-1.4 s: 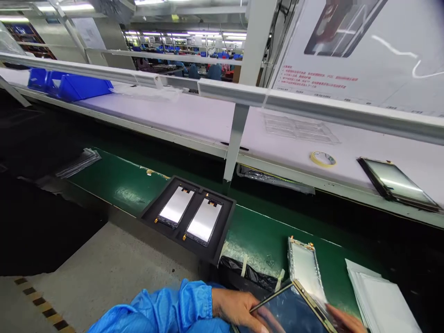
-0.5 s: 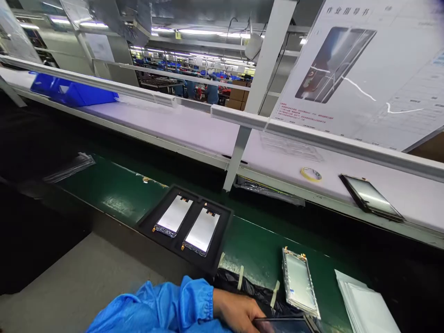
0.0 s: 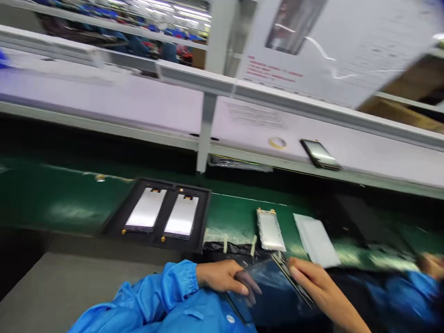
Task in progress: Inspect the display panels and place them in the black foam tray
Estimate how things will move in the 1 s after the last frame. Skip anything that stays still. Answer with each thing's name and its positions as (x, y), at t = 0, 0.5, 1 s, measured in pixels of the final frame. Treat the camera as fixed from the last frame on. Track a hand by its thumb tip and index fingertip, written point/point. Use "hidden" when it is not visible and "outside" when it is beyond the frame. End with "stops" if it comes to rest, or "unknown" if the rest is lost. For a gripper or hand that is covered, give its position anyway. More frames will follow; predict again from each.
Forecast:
gold-framed glass touch panel: (269, 291) (267, 295) (234, 277)
left hand: (253, 296)/(265, 295) (256, 299)/(264, 299) (235, 270)/(235, 272)
right hand: (291, 269)/(300, 289) (269, 263)/(274, 277) (251, 304)/(242, 307)

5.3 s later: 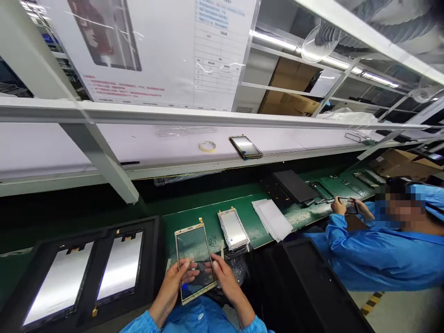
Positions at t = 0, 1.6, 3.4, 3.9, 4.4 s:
gold-framed glass touch panel: (195, 263) (244, 145) stops
gold-framed glass touch panel: (233, 228) (233, 228) (233, 228) (233, 227) (222, 262)
left hand: (190, 260)/(192, 261) (204, 271)/(205, 270) (202, 299)/(203, 295) (209, 297)/(209, 294) (213, 256)/(221, 254)
right hand: (214, 262)/(209, 255) (234, 240)/(233, 229) unknown

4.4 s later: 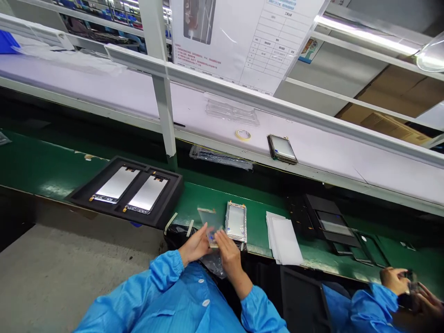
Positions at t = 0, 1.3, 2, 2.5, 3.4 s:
gold-framed glass touch panel: (212, 227) (150, 217) (145, 225) (137, 249) (134, 262)
left hand: (208, 225)/(215, 229) (150, 223)/(161, 229) (137, 231)/(161, 224) (132, 268)/(157, 242) (142, 263)/(146, 258)
right hand: (223, 246)/(216, 234) (150, 245)/(146, 247) (144, 251)/(141, 254) (188, 234)/(195, 234) (184, 231)/(188, 240)

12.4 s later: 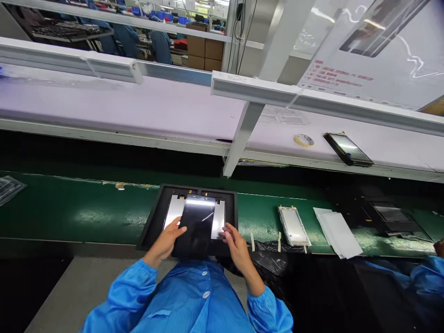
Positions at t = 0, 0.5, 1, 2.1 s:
dark glossy plastic sheet: (196, 226) (214, 220) (214, 218) (215, 216)
left hand: (187, 227)/(188, 218) (204, 220)/(203, 211) (205, 221)/(204, 211) (209, 228)/(207, 215)
right hand: (226, 233)/(223, 224) (225, 223)/(227, 214) (224, 225)/(227, 216) (223, 230)/(224, 222)

